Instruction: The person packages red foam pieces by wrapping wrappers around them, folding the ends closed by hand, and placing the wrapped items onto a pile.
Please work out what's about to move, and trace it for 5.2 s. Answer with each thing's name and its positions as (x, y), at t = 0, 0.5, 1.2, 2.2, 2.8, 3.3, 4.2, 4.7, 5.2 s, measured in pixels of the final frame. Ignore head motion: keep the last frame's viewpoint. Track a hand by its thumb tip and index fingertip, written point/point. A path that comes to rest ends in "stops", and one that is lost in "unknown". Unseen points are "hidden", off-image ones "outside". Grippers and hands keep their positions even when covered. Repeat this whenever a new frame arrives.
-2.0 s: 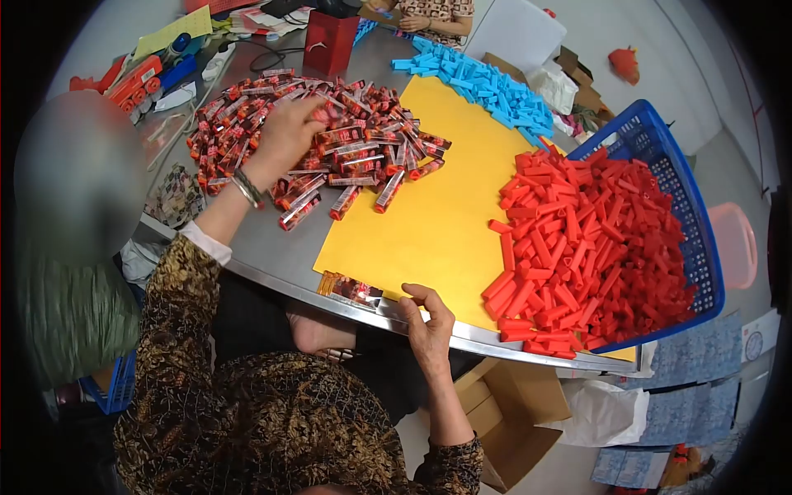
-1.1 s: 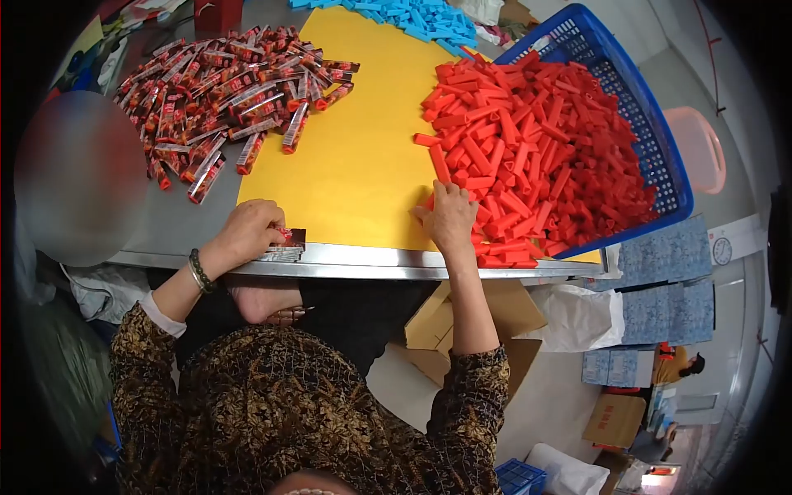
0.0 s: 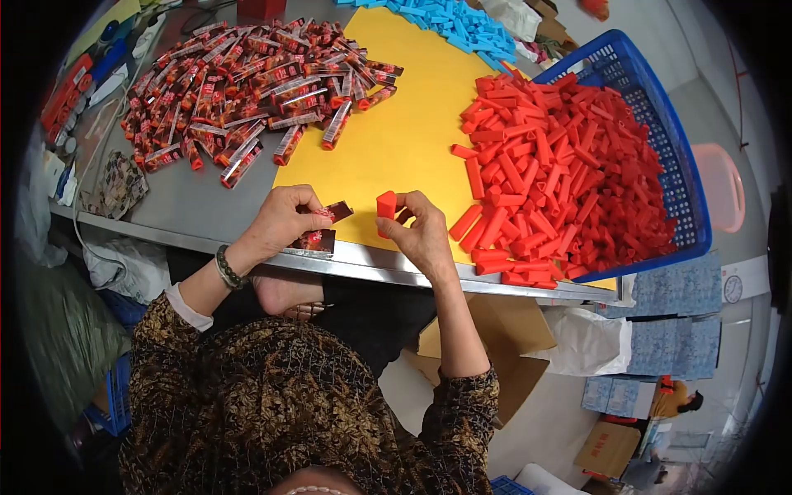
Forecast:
red foam piece: (387, 210) (396, 215) (378, 236) hidden hidden hidden hidden hidden hidden
printed wrapper sleeve: (330, 214) (332, 219) (344, 236) (352, 229) hidden hidden hidden hidden hidden
red foam piece: (465, 222) (465, 222) (465, 222) (465, 222) (465, 222) (465, 222) (431, 215) (430, 213) (413, 211)
left hand: (328, 223)/(320, 220) (328, 229)/(318, 220) (350, 246)/(359, 230) (350, 238)/(360, 226) (242, 64)/(238, 27) (307, 233)/(304, 220) stops
right hand: (381, 224)/(389, 205) (391, 225)/(411, 203) (365, 248)/(379, 220) (365, 242)/(370, 224) (351, 249)/(351, 240) (471, 234)/(475, 226) (428, 246)/(429, 236) (437, 228)/(445, 214) (409, 216)/(417, 196)

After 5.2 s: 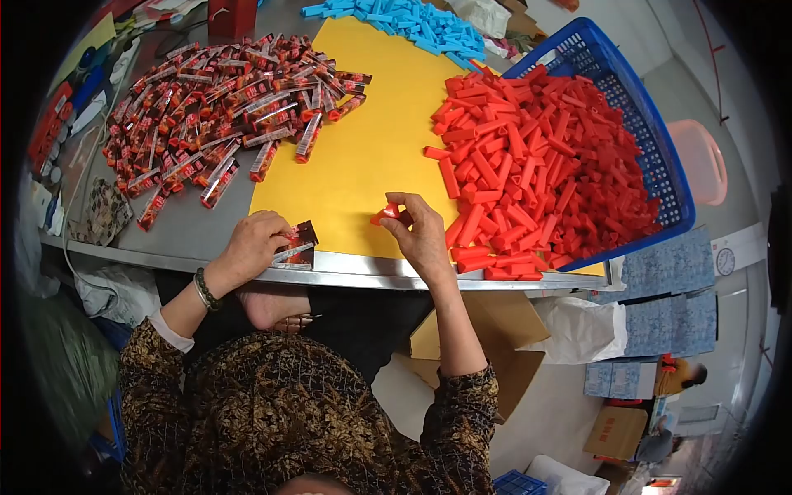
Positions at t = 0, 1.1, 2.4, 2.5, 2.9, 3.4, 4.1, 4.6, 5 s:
red foam piece: (386, 215) (353, 231) (353, 246) (355, 247) (351, 244) hidden hidden hidden hidden
printed wrapper sleeve: (298, 236) (304, 233) (314, 239) (313, 243) (332, 252) (338, 256) (316, 233) hidden hidden
left hand: (286, 240)/(284, 239) (296, 235)/(291, 238) (307, 249)/(302, 242) (311, 252)/(309, 240) (327, 258)/(334, 244) (331, 259)/(341, 249) (302, 239)/(310, 229) (242, 187)/(243, 156) (290, 244)/(283, 232)
right hand: (384, 221)/(391, 201) (361, 235)/(369, 215) (371, 262)/(376, 245) (375, 260)/(381, 243) (347, 256)/(359, 232) (345, 260)/(353, 247) (332, 253)/(338, 232) (343, 263)/(342, 251) (457, 186)/(458, 180)

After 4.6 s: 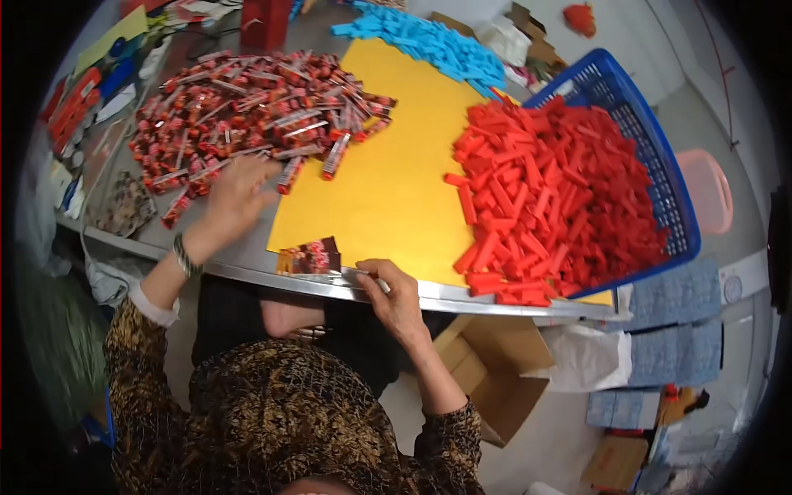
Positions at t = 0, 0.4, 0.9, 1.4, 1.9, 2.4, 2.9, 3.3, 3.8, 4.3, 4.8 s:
red foam piece: (467, 204) (467, 199) (414, 218) (395, 229) (386, 242) (389, 242) (385, 254) (384, 258) (373, 254) hidden hidden
printed wrapper sleeve: (312, 254) (320, 249) (326, 249) (321, 247) (318, 238) (325, 237) (342, 246) (352, 261) (355, 259) (344, 260) hidden
left hand: (271, 197)/(274, 168) (311, 256)/(306, 244) (320, 251)/(314, 247) (318, 256)/(311, 250) (313, 245)/(305, 241) (325, 248)/(317, 241) (332, 250)/(338, 239) (355, 273)/(362, 254) (355, 272)/(362, 250) (352, 269)/(360, 251) (249, 136)/(246, 104)
right hand: (363, 278)/(363, 266) (473, 213)/(476, 206) (420, 234)/(427, 218) (393, 245)/(397, 214) (383, 245)/(389, 220) (397, 254)/(423, 248) (391, 261)/(414, 264) (383, 249)/(402, 255) (364, 268)/(375, 254) (361, 264)/(365, 253) (354, 273)/(360, 255)

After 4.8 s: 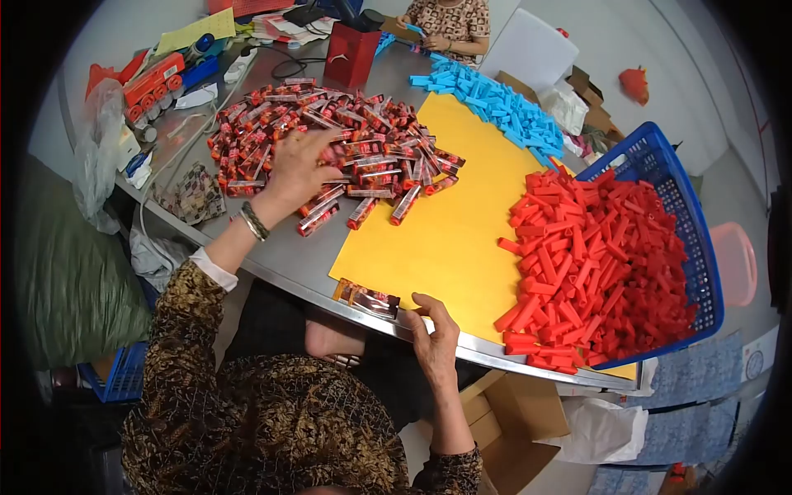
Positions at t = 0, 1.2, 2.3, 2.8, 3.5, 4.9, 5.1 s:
red foam piece: (509, 317) (492, 307) (452, 294) (457, 303) (441, 301) hidden hidden
printed wrapper sleeve: (369, 297) (387, 292) (403, 284) (401, 289) (409, 303) stops
left hand: (336, 170)/(338, 141) (376, 287)/(373, 282) (398, 297)/(391, 290) (391, 300)/(389, 292) (407, 316)/(418, 300) (417, 317)/(426, 308) (409, 310)/(418, 301)
right hand: (409, 314)/(418, 299) (494, 315)/(503, 302) (452, 304)/(469, 291) (452, 320)/(476, 306) (428, 321)/(450, 294) (423, 316)/(431, 306) (420, 311)/(432, 295)

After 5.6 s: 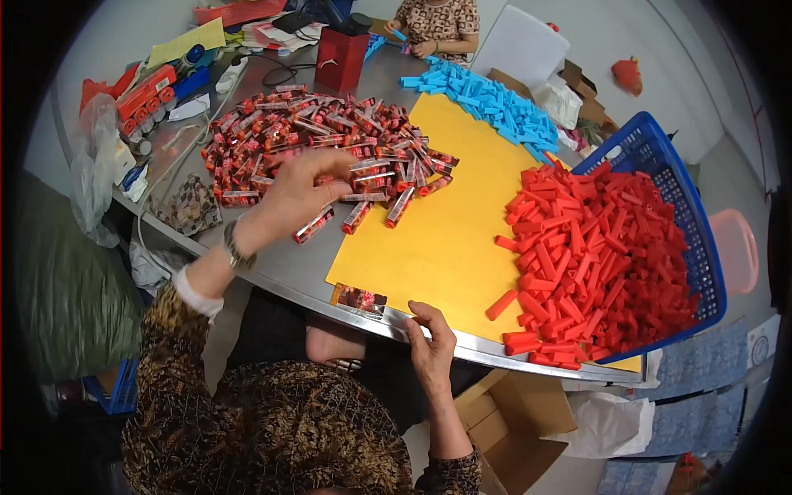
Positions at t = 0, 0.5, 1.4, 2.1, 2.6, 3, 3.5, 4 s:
right hand: (408, 321)/(413, 309) (404, 325)/(405, 314) (452, 324)/(451, 317) (446, 310)/(447, 300) (484, 242)/(489, 230) (502, 192)/(508, 181) (520, 177)/(529, 173) (508, 196)/(515, 194)

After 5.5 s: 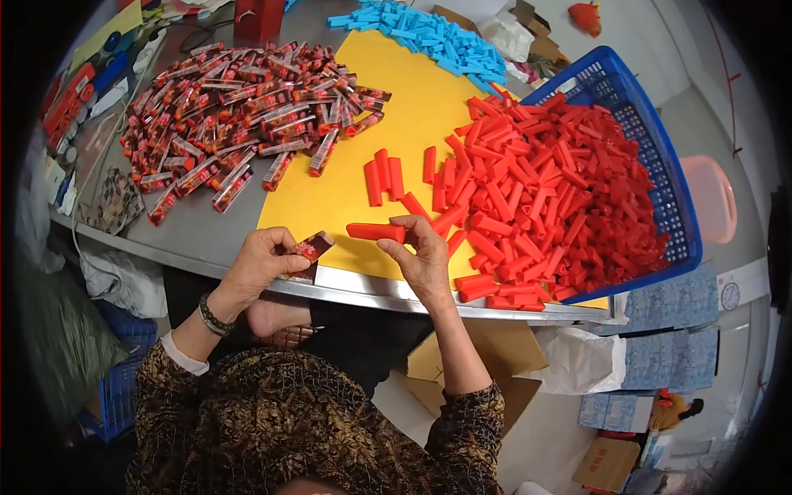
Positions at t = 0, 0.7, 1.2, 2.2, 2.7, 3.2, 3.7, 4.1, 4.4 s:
red foam piece: (375, 231) (352, 247) (356, 268) (338, 261) (337, 259) (315, 246) hidden hidden hidden
printed wrapper sleeve: (311, 247) (310, 252) (328, 274) (322, 269) (324, 267) (304, 251) hidden hidden hidden
left hand: (307, 263)/(299, 259) (305, 267)/(297, 258) (320, 284)/(328, 262) (320, 279)/(327, 256) (319, 279)/(327, 257) (297, 263)/(306, 244) (253, 212)/(251, 182) (289, 274)/(284, 256) (290, 260)/(286, 255)
right hand: (380, 241)/(392, 226) (368, 267)/(368, 258) (361, 281)/(359, 264) (338, 279)/(349, 257) (328, 278)/(335, 262) (316, 266)/(320, 245) (340, 262)/(340, 248) (370, 177)/(381, 169) (365, 194)/(375, 188)

